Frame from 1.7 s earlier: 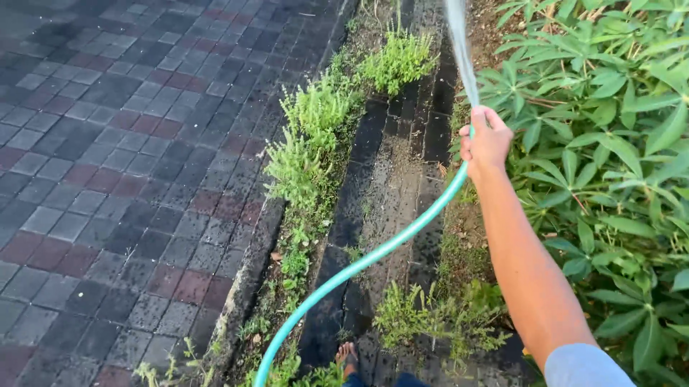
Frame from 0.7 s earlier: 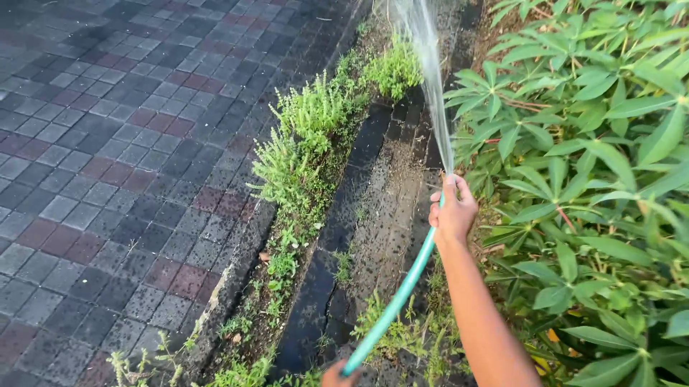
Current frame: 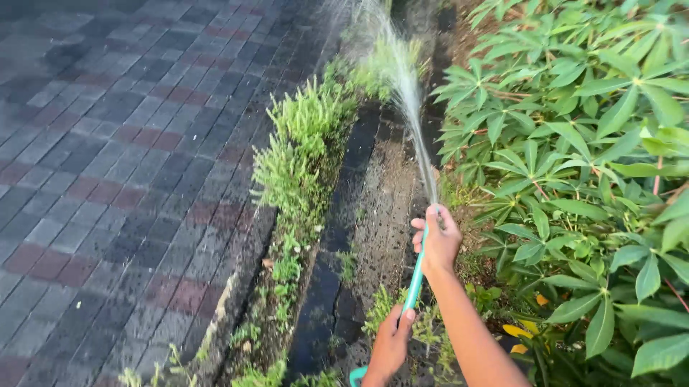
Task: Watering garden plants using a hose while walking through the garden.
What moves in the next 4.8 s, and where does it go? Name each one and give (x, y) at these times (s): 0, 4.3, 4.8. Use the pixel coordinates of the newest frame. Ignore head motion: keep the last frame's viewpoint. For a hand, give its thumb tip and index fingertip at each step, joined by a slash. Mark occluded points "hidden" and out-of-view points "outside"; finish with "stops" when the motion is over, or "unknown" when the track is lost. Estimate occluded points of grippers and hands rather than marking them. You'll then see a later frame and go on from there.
green garden hose: (415, 287) (377, 379) outside
right hand: (434, 210)/(431, 209) (390, 277)/(386, 275) (391, 292)/(390, 285)

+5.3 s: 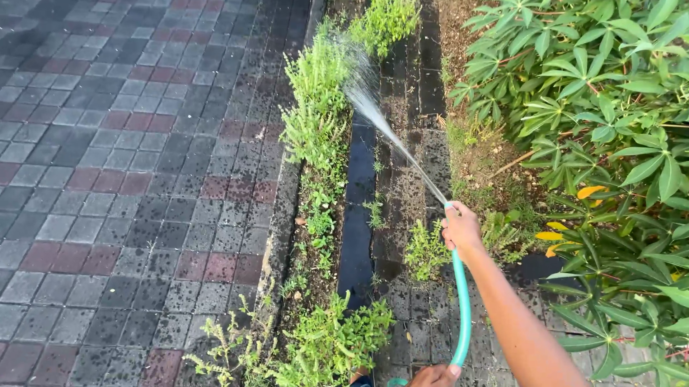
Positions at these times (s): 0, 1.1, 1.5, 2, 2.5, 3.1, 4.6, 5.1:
green garden hose: (465, 312) (476, 370) outside outside outside outside outside outside
right hand: (447, 209)/(442, 207) (424, 262)/(420, 262) (442, 288)/(437, 284) (490, 318)/(482, 314) (512, 311)/(502, 305) (532, 321)/(521, 311) (601, 352)/(594, 345) (603, 351)/(594, 337)

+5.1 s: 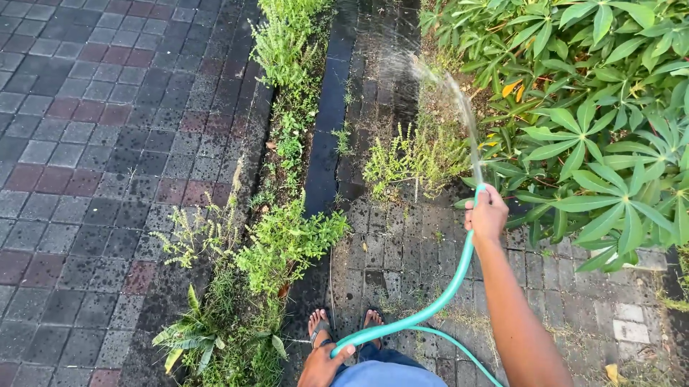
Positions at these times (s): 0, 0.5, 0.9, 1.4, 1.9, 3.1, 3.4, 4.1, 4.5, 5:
green garden hose: (439, 303) (440, 319) (442, 342) (430, 380) (416, 385) outside outside outside (438, 382) (471, 329)
left hand: (352, 347)/(336, 360) (341, 351)/(322, 368) (336, 350)/(320, 362) (336, 358)/(316, 366) (336, 373)/(312, 377) outside outside outside (351, 385)/(330, 380) (383, 361)/(357, 368)
right hand: (486, 192)/(483, 185) (474, 217)/(470, 214) (466, 242)/(462, 241) (421, 271)/(418, 268) (395, 273)/(394, 268) (422, 291)/(418, 281) (410, 295)/(407, 286) (391, 296)/(389, 289) (412, 263)/(409, 255) (445, 219)/(440, 212)

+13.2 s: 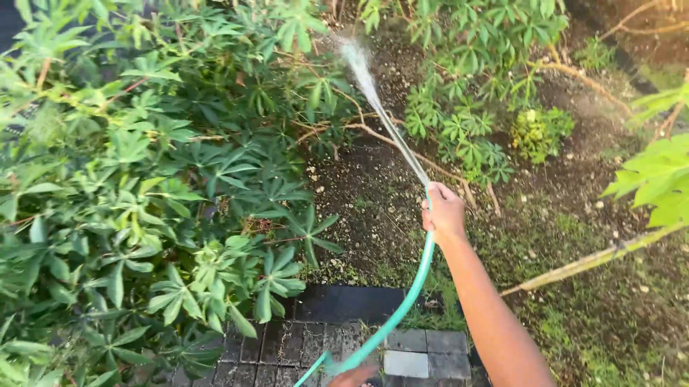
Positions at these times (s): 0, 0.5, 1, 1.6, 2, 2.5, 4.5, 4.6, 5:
green garden hose: (401, 312) (367, 290) (353, 292) (366, 287) (401, 303) (436, 347) outside outside outside
right hand: (431, 186)/(426, 183) (403, 181)/(401, 182) (393, 190)/(391, 193) (403, 195)/(402, 196) (462, 194)/(459, 195) (471, 236)/(468, 237) (518, 343)/(515, 337) (515, 351)/(512, 345) outside/(494, 381)

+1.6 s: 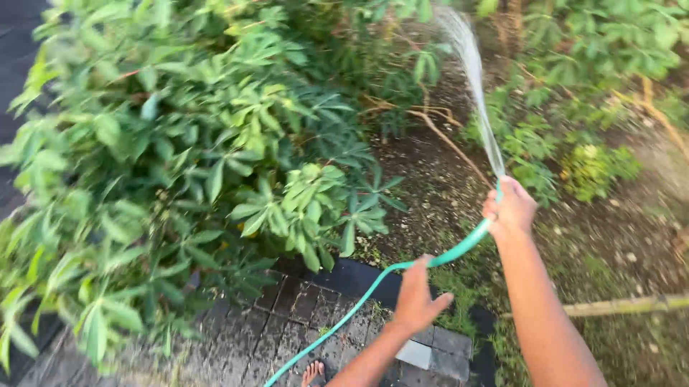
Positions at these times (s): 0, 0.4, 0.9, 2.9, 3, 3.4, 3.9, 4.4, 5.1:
green garden hose: (441, 259) (476, 282) (503, 332) outside outside outside outside outside outside
left hand: (445, 300)/(424, 262) (461, 303)/(448, 298) (480, 364)/(464, 374) unknown
right hand: (506, 180)/(502, 181) (571, 192)/(565, 193) (556, 239)/(552, 239) (576, 352)/(571, 347) (569, 359)/(564, 354) outside/(536, 384) outside outside outside

